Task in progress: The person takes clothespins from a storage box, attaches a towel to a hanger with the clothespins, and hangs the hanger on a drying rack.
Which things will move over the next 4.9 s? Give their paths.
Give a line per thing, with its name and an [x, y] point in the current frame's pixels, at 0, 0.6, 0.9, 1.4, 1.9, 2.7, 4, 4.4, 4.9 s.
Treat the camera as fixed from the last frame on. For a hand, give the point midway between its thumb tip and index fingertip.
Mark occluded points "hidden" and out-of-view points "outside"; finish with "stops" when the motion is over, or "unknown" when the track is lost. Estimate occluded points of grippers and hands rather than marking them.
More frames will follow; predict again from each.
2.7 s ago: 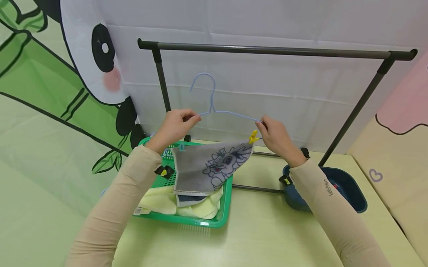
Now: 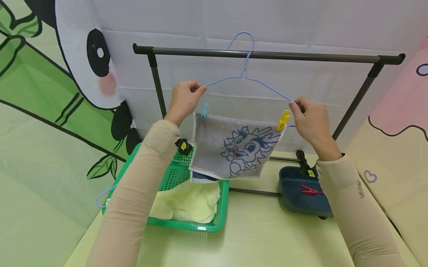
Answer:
blue wire hanger: [244, 79] [249, 81] [253, 82] [256, 86] [261, 90] [276, 92] [252, 91] [240, 91] [227, 89]
gray towel with dragon print: [231, 147] [237, 151] [240, 151] [246, 151] [253, 152] [273, 156] [249, 151] [239, 149] [231, 144]
yellow clothespin: [284, 121] [290, 126] [292, 127] [294, 129] [300, 130] [316, 131] [289, 130] [277, 128] [264, 127]
teal clothespin: [205, 111] [208, 113] [212, 114] [217, 116] [225, 119] [240, 121] [220, 117] [209, 116] [199, 115]
left hand: [199, 90] [204, 92] [208, 92] [214, 95] [222, 100] [232, 102] [207, 98] [198, 97] [190, 96]
right hand: [283, 106] [290, 109] [293, 111] [295, 115] [301, 116] [318, 116] [291, 118] [278, 116] [264, 113]

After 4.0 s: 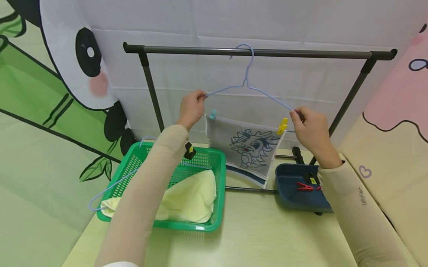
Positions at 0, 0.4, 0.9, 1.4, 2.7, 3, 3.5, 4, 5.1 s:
blue wire hanger: [245, 88] [233, 88] [221, 87] [208, 87] [189, 87] stops
gray towel with dragon print: [243, 148] [234, 147] [226, 142] [217, 139] [204, 135] [201, 134] [201, 132] [199, 132] [197, 131]
yellow clothespin: [283, 127] [271, 125] [258, 124] [246, 124] [226, 123] [222, 123] [220, 124] [216, 127] [215, 128]
teal clothespin: [213, 115] [203, 114] [193, 113] hidden hidden hidden hidden hidden [170, 105]
left hand: [200, 97] [191, 95] [184, 95] [180, 92] [170, 87] [168, 85] [168, 89] [169, 112] [164, 159]
right hand: [284, 114] [272, 112] [257, 110] [243, 111] [223, 111] [218, 113] [217, 113] [225, 122] [266, 158]

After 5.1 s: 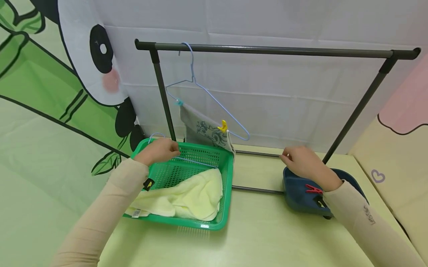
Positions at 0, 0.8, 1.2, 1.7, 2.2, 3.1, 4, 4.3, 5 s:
blue wire hanger: [178, 157] [164, 155] [165, 155] [166, 155] [168, 154] [166, 148] [165, 136] [165, 131] [167, 130]
pale yellow towel: [187, 197] [187, 197] [187, 197] [187, 197] [187, 197] [186, 193] [186, 182] [185, 181] [184, 178]
red clothespin: [313, 189] [313, 189] [313, 189] [313, 189] [311, 189] [309, 188] hidden hidden [303, 182]
left hand: [172, 156] [160, 158] [160, 155] [161, 159] [166, 153] [165, 147] [163, 138] [163, 136] [165, 133]
right hand: [275, 159] [300, 177] [307, 182] [306, 186] [305, 190] [305, 191] [299, 189] [299, 187] [294, 184]

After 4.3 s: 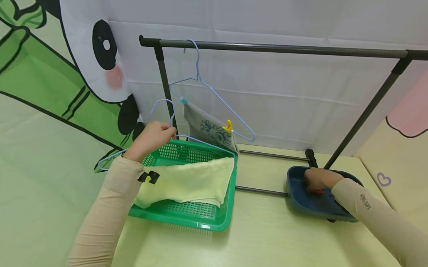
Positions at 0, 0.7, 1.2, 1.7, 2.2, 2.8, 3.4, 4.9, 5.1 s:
blue wire hanger: [173, 135] [174, 133] [173, 131] [176, 128] [180, 125] [184, 123] [188, 119] [199, 120] [200, 120]
pale yellow towel: [189, 182] [188, 180] [190, 177] [193, 177] [200, 175] [205, 174] [210, 172] [219, 174] [219, 174]
red clothespin: hidden [308, 184] [307, 179] [309, 173] [305, 170] [298, 165] [293, 161] [277, 148] [276, 148]
left hand: [166, 135] [169, 132] [166, 130] [171, 127] [177, 123] [182, 123] [188, 119] [199, 120] [200, 120]
right hand: [303, 189] [298, 185] [297, 181] [297, 177] [293, 171] [286, 167] [282, 157] [272, 146] [270, 147]

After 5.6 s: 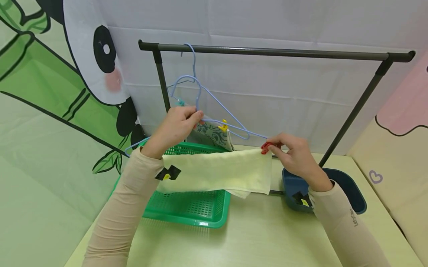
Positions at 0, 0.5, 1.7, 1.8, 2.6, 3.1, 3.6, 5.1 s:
right hand: [260, 147] [259, 148] [260, 144] [261, 145] [270, 151] [279, 159] [290, 167] [316, 179]

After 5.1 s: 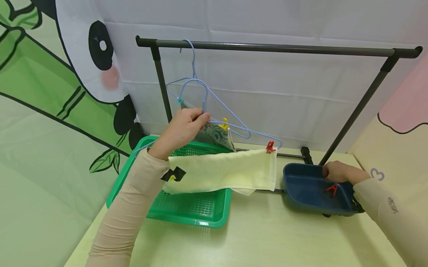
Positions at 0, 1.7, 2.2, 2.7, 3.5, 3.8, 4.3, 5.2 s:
blue wire hanger: [204, 121] [205, 121] [206, 122] [206, 122] [207, 122] [209, 122] [210, 119] [222, 117]
pale yellow towel: [221, 172] [222, 173] [222, 173] [222, 173] [222, 173] [221, 173] [224, 173] [240, 169]
red clothespin: [270, 148] [272, 149] [272, 149] [271, 148] [271, 148] [271, 148] [276, 148] [295, 133]
red clothespin: [332, 190] hidden [328, 191] [325, 190] [323, 190] [322, 191] [318, 188] [306, 177]
left hand: [203, 122] [203, 122] [204, 123] [203, 124] [204, 123] [204, 124] [205, 120] [219, 120]
right hand: [318, 178] [323, 192] [318, 191] [312, 188] [307, 188] [305, 188] [300, 184] [293, 181]

